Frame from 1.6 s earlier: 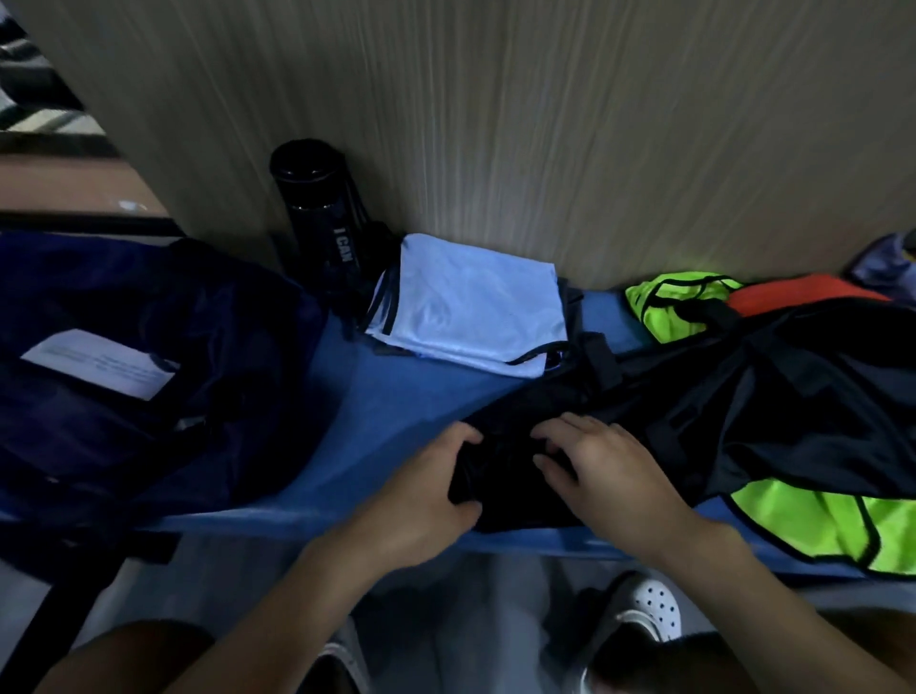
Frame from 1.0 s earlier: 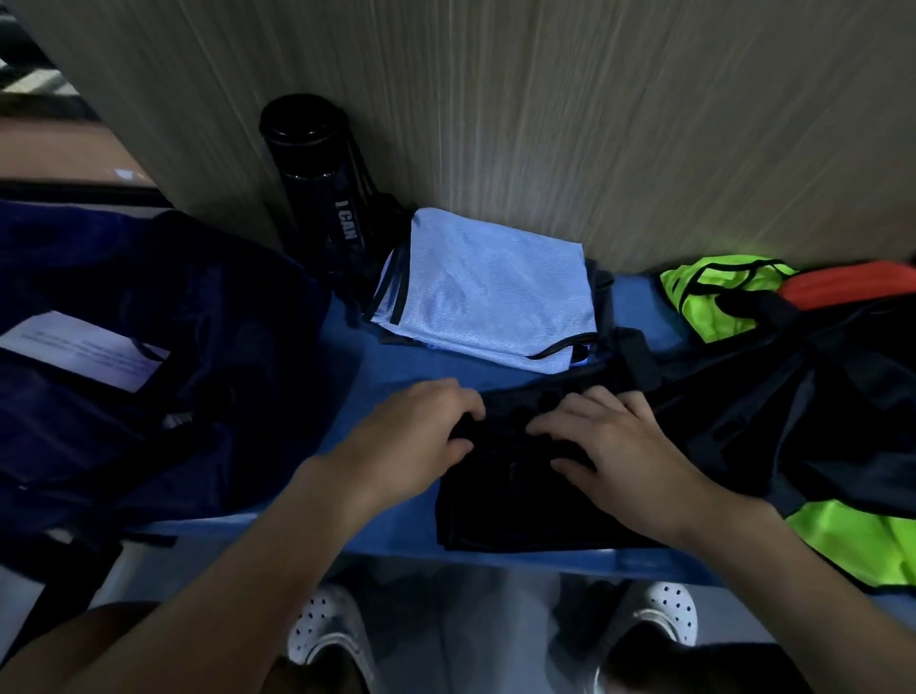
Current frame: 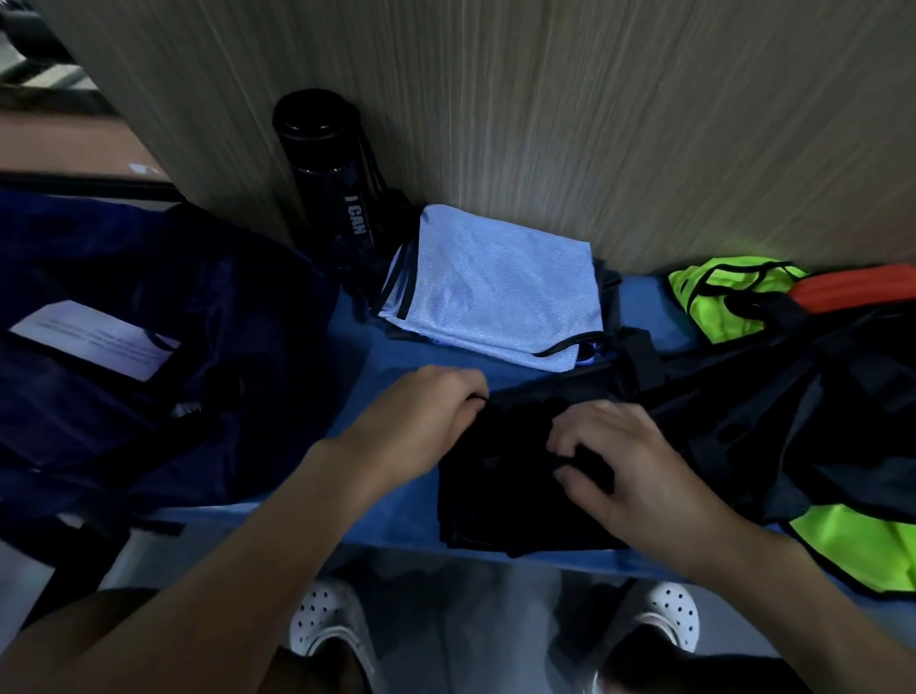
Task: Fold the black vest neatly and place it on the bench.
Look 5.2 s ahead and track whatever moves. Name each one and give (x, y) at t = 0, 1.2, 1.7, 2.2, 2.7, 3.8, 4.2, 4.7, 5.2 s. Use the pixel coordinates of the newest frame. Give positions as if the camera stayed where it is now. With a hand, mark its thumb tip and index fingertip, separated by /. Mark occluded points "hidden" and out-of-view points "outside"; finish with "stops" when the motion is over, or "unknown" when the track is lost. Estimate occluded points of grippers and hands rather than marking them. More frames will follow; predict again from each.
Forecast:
black vest: (744, 436) (737, 427) (751, 431) (770, 434) (766, 436) (766, 428) stops
left hand: (481, 399)/(485, 404) (527, 348)/(526, 370) (503, 345)/(499, 368) (528, 380)/(545, 379) (519, 381)/(540, 391) (530, 381)/(537, 371) (493, 403)/(477, 371) (488, 373)/(489, 362) (489, 373)/(503, 357)
right hand: (555, 471)/(562, 462) (540, 371)/(542, 365) (544, 517)/(542, 481) (581, 410)/(578, 413) (543, 453)/(567, 399) (570, 383)/(550, 366) (568, 414)/(556, 414) (582, 409)/(565, 396) (587, 384)/(566, 373)

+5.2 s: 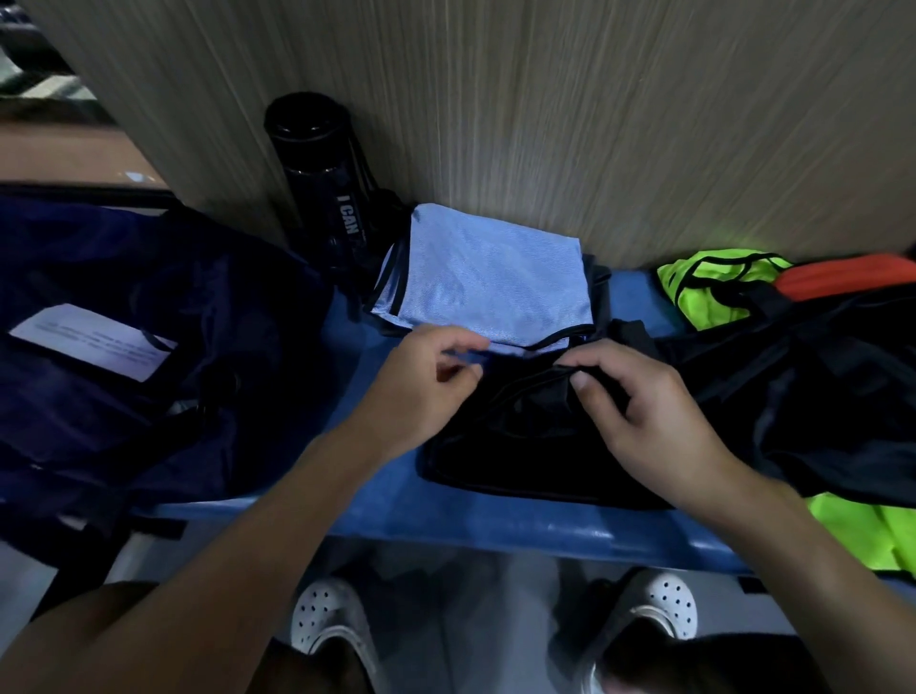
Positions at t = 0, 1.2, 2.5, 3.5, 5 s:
black vest: (744, 408) (733, 412) (615, 502) (640, 518) (613, 471)
left hand: (480, 366)/(493, 349) (504, 344)/(505, 327) (360, 397)/(351, 409) (464, 459)/(455, 376) (525, 441)/(524, 368)
right hand: (574, 373)/(554, 363) (550, 379)/(534, 373) (551, 415)/(537, 383) (559, 450)/(563, 399) (618, 423)/(626, 383)

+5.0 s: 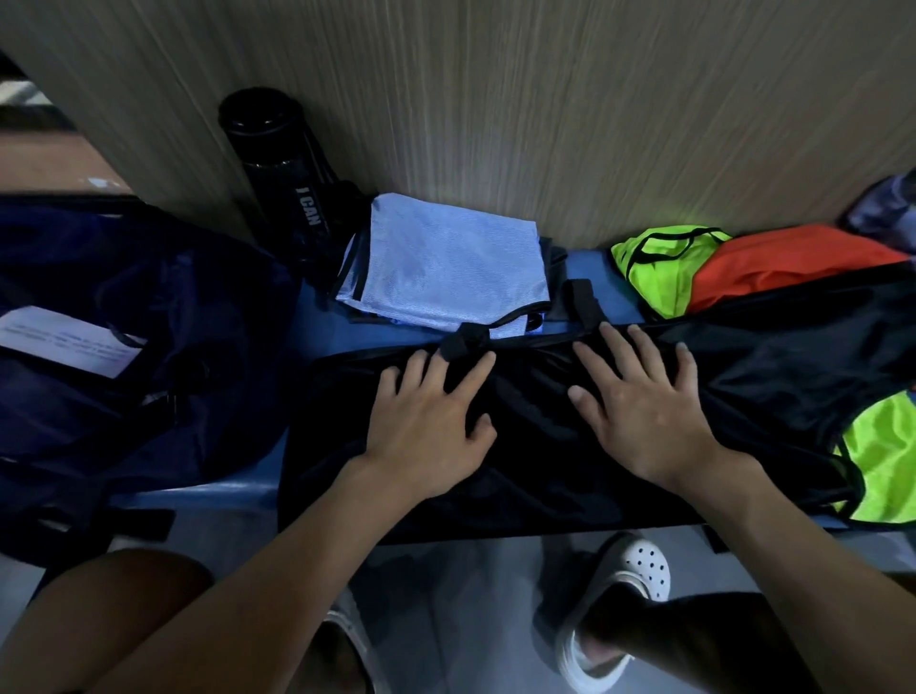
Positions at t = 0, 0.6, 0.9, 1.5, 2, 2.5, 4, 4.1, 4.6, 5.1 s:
black vest: (572, 436) (616, 461) (633, 441) (678, 418) (681, 418) (586, 435) (563, 455) (546, 460) (470, 458) (564, 458)
left hand: (489, 413)/(486, 345) (648, 377)/(657, 341) (804, 318)/(814, 282) outside (895, 274)/outside (651, 313)/(686, 320) (326, 503)/(299, 510) (348, 501)/(334, 511) (276, 480)/(277, 495) (408, 460)/(400, 466)
right hand: (575, 392)/(585, 355) (687, 381)/(693, 344) (863, 330)/(894, 298) outside outside (783, 418)/(767, 403) (364, 381)/(350, 348) (354, 394)/(339, 352) (312, 368)/(302, 364) (441, 335)/(421, 329)

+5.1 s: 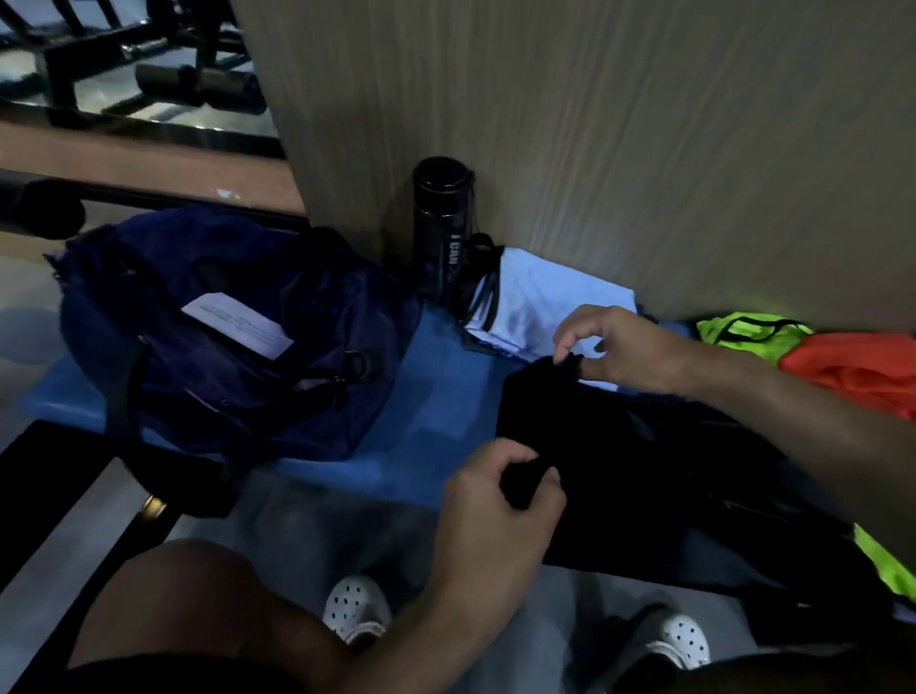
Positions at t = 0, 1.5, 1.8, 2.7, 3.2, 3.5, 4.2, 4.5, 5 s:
black vest: (687, 494) (679, 511) (677, 510) (743, 480) (695, 463) (688, 464) (683, 507) (683, 513) (673, 509)
left hand: (559, 468)/(549, 472) (795, 454)/(847, 440) (778, 439)/(801, 435) (753, 354)/(776, 356) (586, 409)/(624, 399) (632, 424)/(637, 398) (693, 466)/(703, 423) (673, 480)/(677, 427) (683, 466)/(670, 429)
right hand: (568, 373)/(557, 365) (835, 515)/(860, 507) (830, 519)/(853, 550) (897, 482)/(899, 466) (677, 539)/(688, 518) (686, 511)/(710, 473) (709, 515)/(711, 484) (732, 514)/(752, 474) (752, 495)/(788, 444)

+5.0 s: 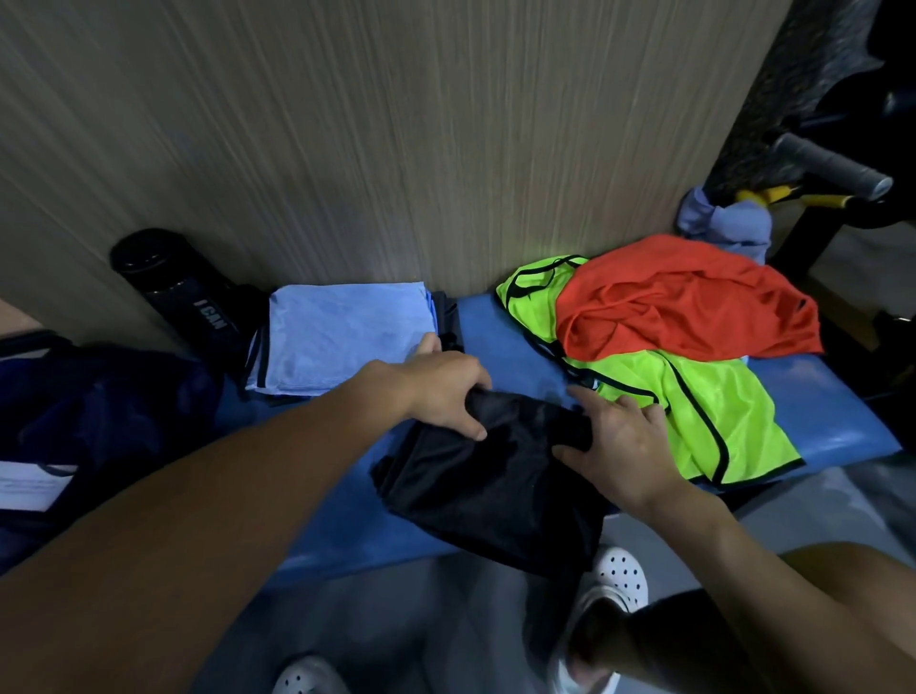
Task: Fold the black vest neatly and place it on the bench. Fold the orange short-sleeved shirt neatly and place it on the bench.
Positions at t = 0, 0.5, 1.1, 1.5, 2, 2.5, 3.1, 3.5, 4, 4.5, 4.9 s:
black vest: (498, 479) (501, 444) (372, 345) (350, 339) (345, 342) (295, 337) stops
orange short-sleeved shirt: (684, 301) (684, 301) (684, 301) (684, 301) (684, 301) (684, 301) (681, 308) (658, 273) (547, 364) (498, 409) (507, 436)
left hand: (487, 438)/(477, 404) (443, 398)/(442, 370) (312, 299)/(299, 257) (330, 321)/(330, 289) (333, 334)/(329, 294) (491, 300)/(494, 288) (590, 294)/(596, 294) (617, 143)/(650, 132) (406, 218)/(397, 206) (176, 233)/(228, 292) (139, 263)/(180, 337)
right hand: (550, 438)/(568, 377) (562, 391)/(582, 386) (434, 286)/(457, 249) (396, 300)/(413, 273) (381, 342)/(390, 307) (556, 340)/(558, 332) (676, 322)/(666, 312) (789, 182)/(802, 145) (686, 159)/(684, 142) (497, 161)/(535, 246) (584, 222)/(571, 175)

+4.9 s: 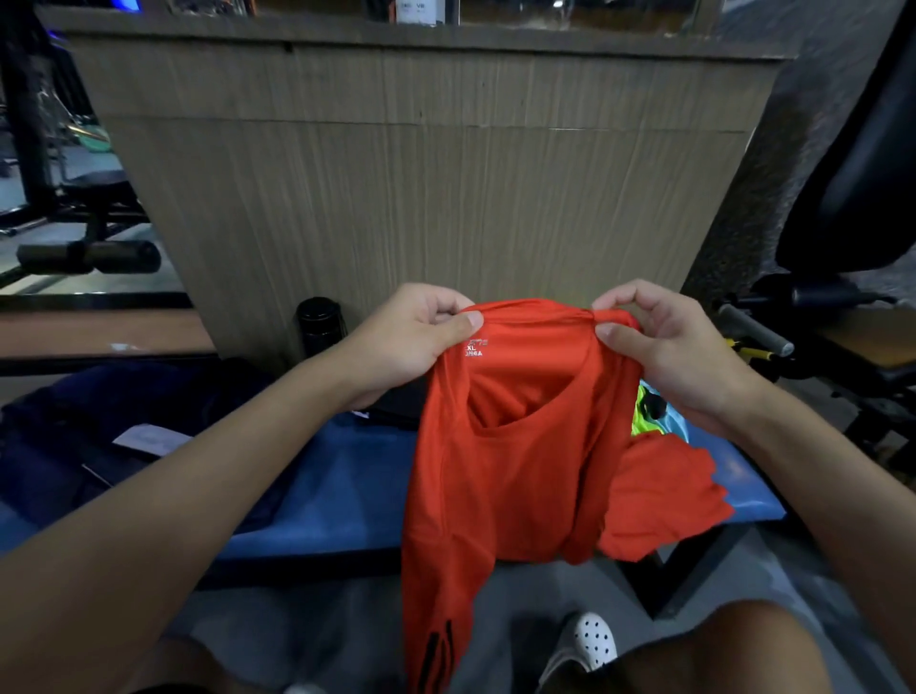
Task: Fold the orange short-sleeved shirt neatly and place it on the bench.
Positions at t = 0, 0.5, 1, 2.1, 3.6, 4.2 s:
orange short-sleeved shirt: (530, 458) (548, 458) (586, 448) (558, 453) (489, 474) (506, 474)
left hand: (476, 318)/(487, 338) (449, 376)/(460, 375) (527, 449)/(528, 438) (456, 343)/(466, 361) (399, 316)/(378, 349) (399, 297)/(394, 327)
right hand: (593, 327)/(592, 316) (615, 306)/(622, 319) (617, 269)/(624, 287) (655, 321)/(648, 355) (606, 341)/(592, 349) (624, 324)/(621, 334)

